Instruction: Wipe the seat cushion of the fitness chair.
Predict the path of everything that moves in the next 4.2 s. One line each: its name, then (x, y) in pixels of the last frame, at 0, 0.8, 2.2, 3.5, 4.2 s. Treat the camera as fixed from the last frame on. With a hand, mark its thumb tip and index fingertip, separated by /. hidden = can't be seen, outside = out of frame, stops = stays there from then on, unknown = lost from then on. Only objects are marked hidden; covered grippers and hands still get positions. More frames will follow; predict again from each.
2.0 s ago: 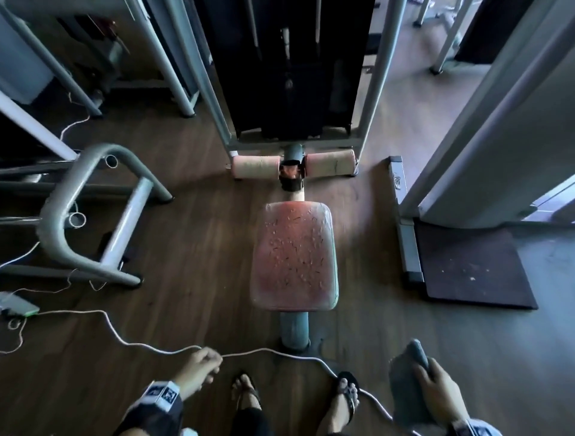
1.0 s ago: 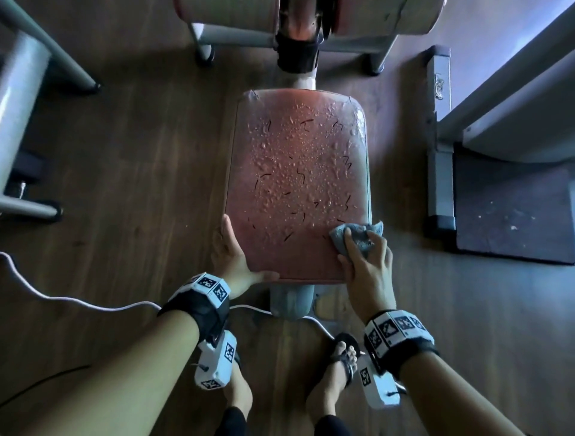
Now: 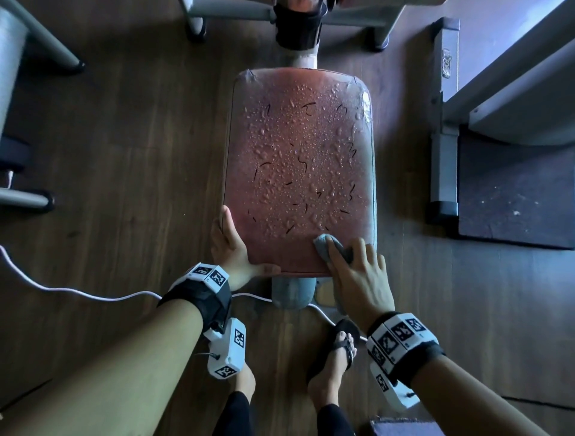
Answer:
blue-gray cleaning cloth: (331, 249) (326, 248) (285, 247) (260, 235) (245, 220)
left hand: (284, 271)/(222, 205) (281, 271)/(220, 207) (222, 249)/(220, 220) (222, 255)/(219, 229) (216, 255)/(219, 232)
right hand: (339, 275)/(333, 240) (339, 279)/(328, 240) (296, 265)/(285, 235) (265, 253)/(261, 226) (254, 244)/(245, 211)

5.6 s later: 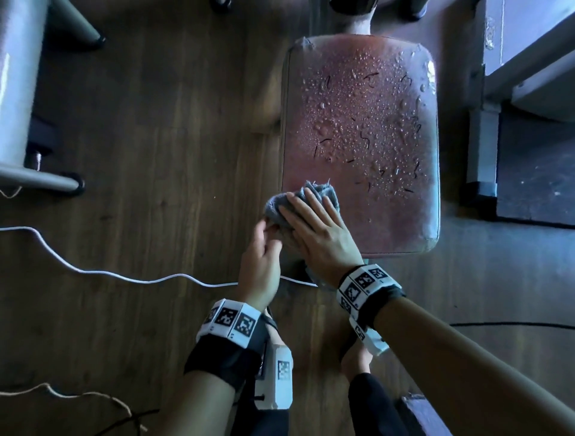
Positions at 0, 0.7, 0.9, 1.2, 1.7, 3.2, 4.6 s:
blue-gray cleaning cloth: (302, 201) (399, 205) (415, 205) (417, 205) (416, 201) (424, 200) (431, 185)
left hand: (280, 237)/(273, 215) (334, 226)/(288, 189) (353, 218)/(289, 188) (363, 227)/(288, 186) (364, 224)/(288, 184) stops
right hand: (295, 227)/(285, 204) (394, 226)/(391, 202) (406, 227)/(407, 201) (410, 230)/(410, 204) (417, 213)/(417, 197) (416, 212)/(409, 192) (423, 198)/(423, 173)

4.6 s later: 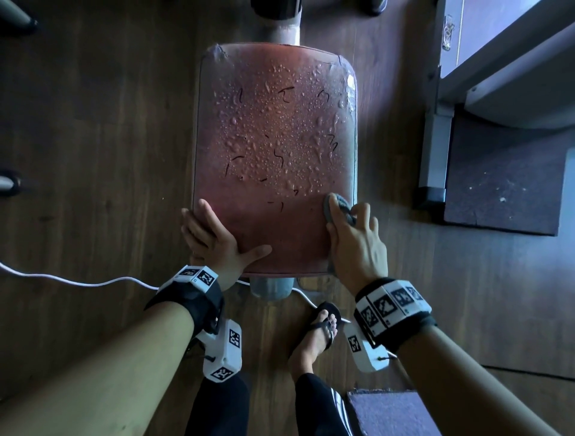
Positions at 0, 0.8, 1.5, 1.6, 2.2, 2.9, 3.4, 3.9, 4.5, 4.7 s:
blue-gray cleaning cloth: (339, 209) (319, 180) (306, 196) (307, 205) (303, 202) (292, 206) (277, 196) (282, 201) (272, 207) (262, 193)
left hand: (274, 247)/(201, 203) (274, 248)/(202, 205) (274, 249)/(200, 203) (275, 248)/(201, 203) (275, 247)/(201, 203) (275, 248)/(200, 203) (274, 248)/(199, 203) (273, 248)/(198, 202) (253, 234)/(197, 202) (248, 235)/(199, 203)
right hand: (330, 222)/(334, 195) (310, 193)/(311, 166) (301, 209)/(296, 183) (302, 219)/(297, 194) (301, 218)/(294, 190) (290, 222)/(282, 195) (280, 211)/(266, 185) (278, 218)/(273, 188) (280, 224)/(271, 197) (268, 209)/(255, 182)

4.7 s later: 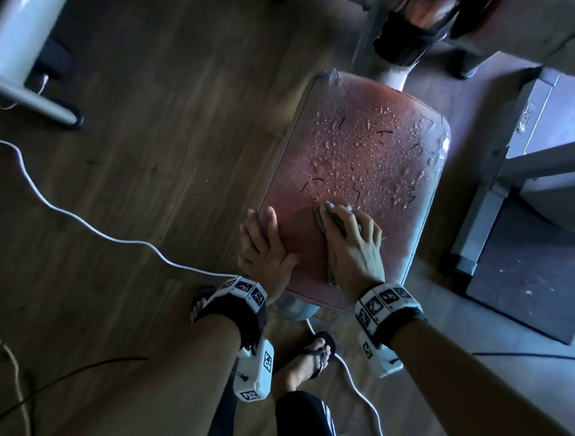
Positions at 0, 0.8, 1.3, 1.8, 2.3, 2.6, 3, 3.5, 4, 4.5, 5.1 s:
blue-gray cleaning cloth: (330, 219) (311, 208) (327, 203) (312, 196) (331, 221) (324, 190) (331, 144) (325, 162) (333, 102) (332, 79) (329, 205)
right hand: (330, 237)/(327, 208) (311, 224)/(308, 194) (329, 217)/(332, 188) (317, 211)/(314, 181) (323, 257)/(321, 222) (317, 221)/(314, 190) (313, 176)/(320, 141) (311, 196)/(310, 163) (312, 136)/(315, 97) (311, 105)/(313, 77) (317, 239)/(311, 206)

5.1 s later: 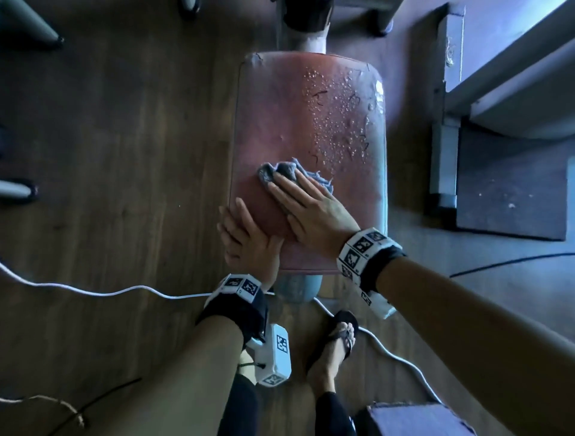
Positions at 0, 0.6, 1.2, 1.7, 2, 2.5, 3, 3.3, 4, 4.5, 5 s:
blue-gray cleaning cloth: (291, 176) (388, 204) (378, 230) (377, 199) (378, 192) (374, 168) (371, 115) (367, 94) (385, 133) (379, 182) (362, 193)
left hand: (284, 230)/(236, 204) (280, 232)/(236, 200) (316, 202)/(234, 161) (316, 202)/(235, 158) (314, 203)/(235, 158) (316, 202)/(235, 159) (313, 203)/(235, 160) (312, 203)/(235, 158) (317, 199)/(236, 160) (313, 203)/(234, 159) (313, 202)/(235, 160)
right hand: (292, 212)/(274, 182) (366, 231)/(387, 199) (384, 214)/(391, 194) (380, 182)/(390, 160) (378, 191)/(399, 154) (376, 155)/(392, 125) (376, 100)/(384, 74) (374, 82)/(376, 59) (383, 119)/(388, 109) (370, 191)/(379, 165) (358, 204)/(360, 180)

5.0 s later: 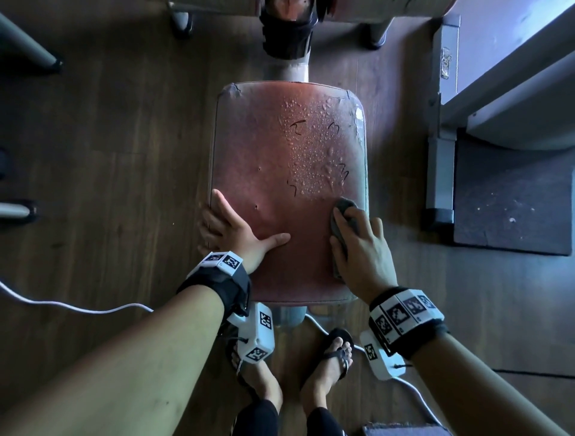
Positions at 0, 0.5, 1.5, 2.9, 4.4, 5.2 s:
blue-gray cleaning cloth: (341, 225) (318, 189) (309, 181) (328, 205) (315, 296) (310, 297)
left hand: (292, 233)/(213, 192) (290, 234)/(213, 192) (291, 236)/(213, 193) (290, 236)/(213, 192) (213, 258)/(211, 216) (213, 258)/(211, 216)
right hand: (336, 236)/(339, 211) (306, 211)/(307, 180) (298, 205)/(286, 177) (304, 232)/(296, 198) (319, 290)/(358, 303) (304, 286)/(342, 299)

